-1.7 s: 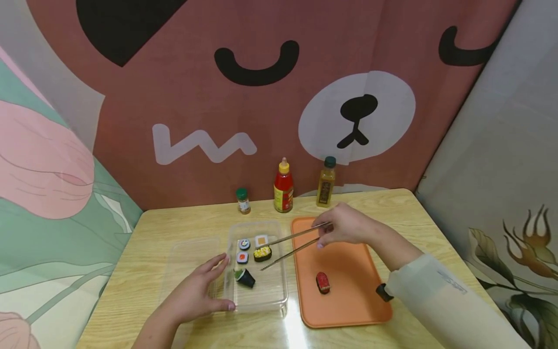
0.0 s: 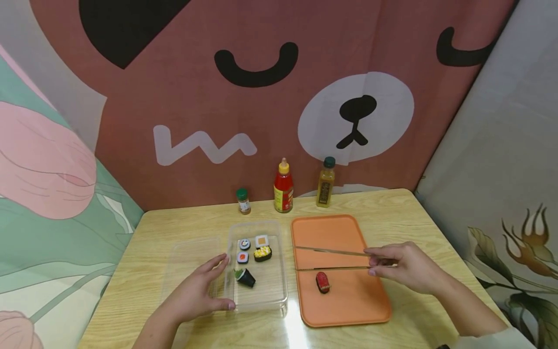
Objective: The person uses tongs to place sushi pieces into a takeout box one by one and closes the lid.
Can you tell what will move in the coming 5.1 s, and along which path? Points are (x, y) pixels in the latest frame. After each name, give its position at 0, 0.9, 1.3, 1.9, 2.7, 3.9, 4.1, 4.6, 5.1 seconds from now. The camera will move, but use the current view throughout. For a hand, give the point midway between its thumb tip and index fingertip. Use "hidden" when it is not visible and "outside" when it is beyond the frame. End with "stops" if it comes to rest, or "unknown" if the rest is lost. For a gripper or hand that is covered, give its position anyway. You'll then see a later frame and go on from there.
metal tongs: (345, 259) (368, 286) (376, 294) (370, 297) (367, 289) (355, 256) (352, 253) (337, 248) (320, 250)
red-topped sushi piece: (323, 282) (323, 282) (323, 282) (321, 282) (320, 277) (306, 253) (302, 252) (291, 251) (276, 258)
right hand: (370, 264) (392, 292) (399, 300) (392, 306) (389, 298) (377, 260) (374, 257) (360, 249) (342, 248)

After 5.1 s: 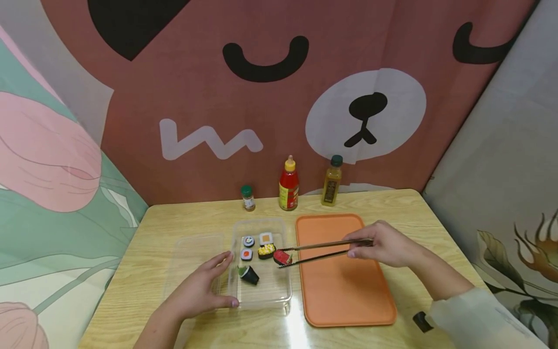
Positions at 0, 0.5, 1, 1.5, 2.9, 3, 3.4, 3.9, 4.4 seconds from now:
metal tongs: (326, 250) (313, 250) (301, 248) (292, 247) (293, 247) (295, 247) (313, 249) (324, 253) (343, 253)
red-topped sushi piece: (282, 257) (273, 263) (269, 266) (265, 270) stops
right hand: (349, 249) (333, 248) (319, 241) (308, 243) (309, 246) (312, 246) (329, 249) (347, 255) (365, 260)

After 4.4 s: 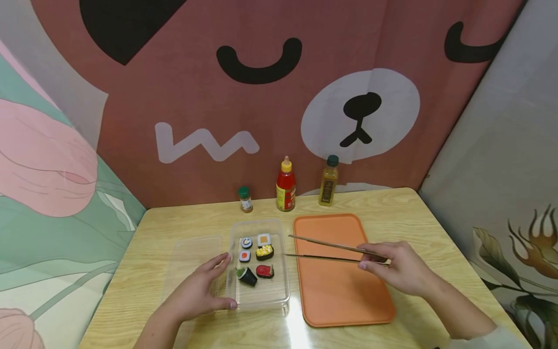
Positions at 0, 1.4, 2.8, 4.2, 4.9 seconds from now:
metal tongs: (339, 252) (392, 264) (416, 264) (417, 268) (419, 271)
right hand: (361, 259) (414, 276) (439, 277) (429, 268) (383, 258)

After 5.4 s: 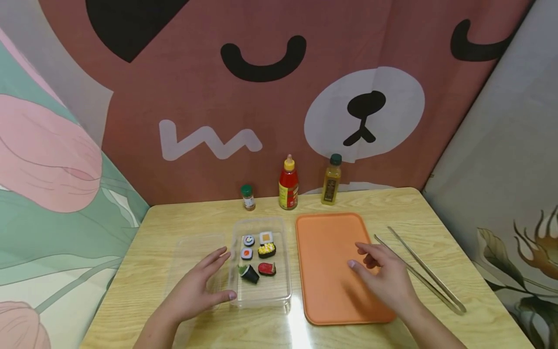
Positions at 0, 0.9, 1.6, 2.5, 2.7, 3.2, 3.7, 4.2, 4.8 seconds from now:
left hand: (235, 273) (224, 274) (212, 277) (179, 285) (175, 288) (173, 295) (171, 302) (171, 308) (167, 304)
right hand: (354, 255) (298, 259) (259, 267) (213, 296) (208, 303) (203, 317) (203, 308) stops

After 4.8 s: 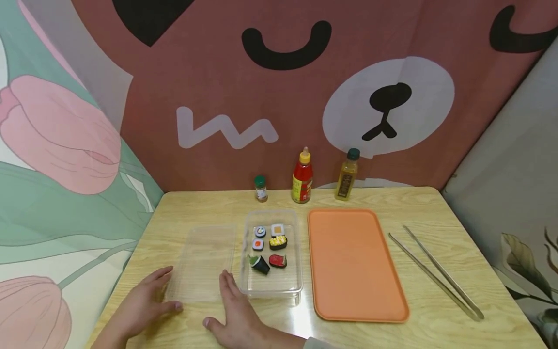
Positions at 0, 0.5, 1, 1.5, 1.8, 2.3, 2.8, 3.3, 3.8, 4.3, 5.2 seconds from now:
clear plastic lid: (203, 263) (200, 262) (196, 256) (198, 251) (199, 252) (205, 256) (210, 253) (227, 255) (250, 253) (266, 250) (271, 251)
left hand: (180, 289) (173, 278) (165, 264) (165, 259) (165, 255) (166, 247) (174, 243) (196, 242) (221, 240) (239, 239) (247, 238)
right hand: (215, 296) (214, 290) (222, 273) (230, 262) (234, 261) (241, 256) (246, 260) (261, 254) (281, 251) (296, 249) (300, 248)

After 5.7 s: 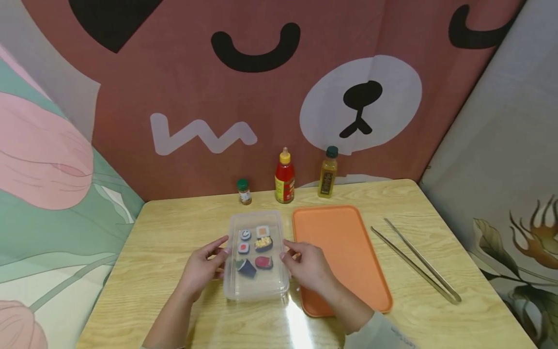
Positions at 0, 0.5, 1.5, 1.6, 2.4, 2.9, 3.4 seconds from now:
left hand: (231, 244) (232, 263) (233, 269) (233, 271) (234, 272) (229, 247) (231, 224)
right hand: (284, 248) (283, 260) (284, 262) (283, 262) (282, 262) (283, 246) (281, 222)

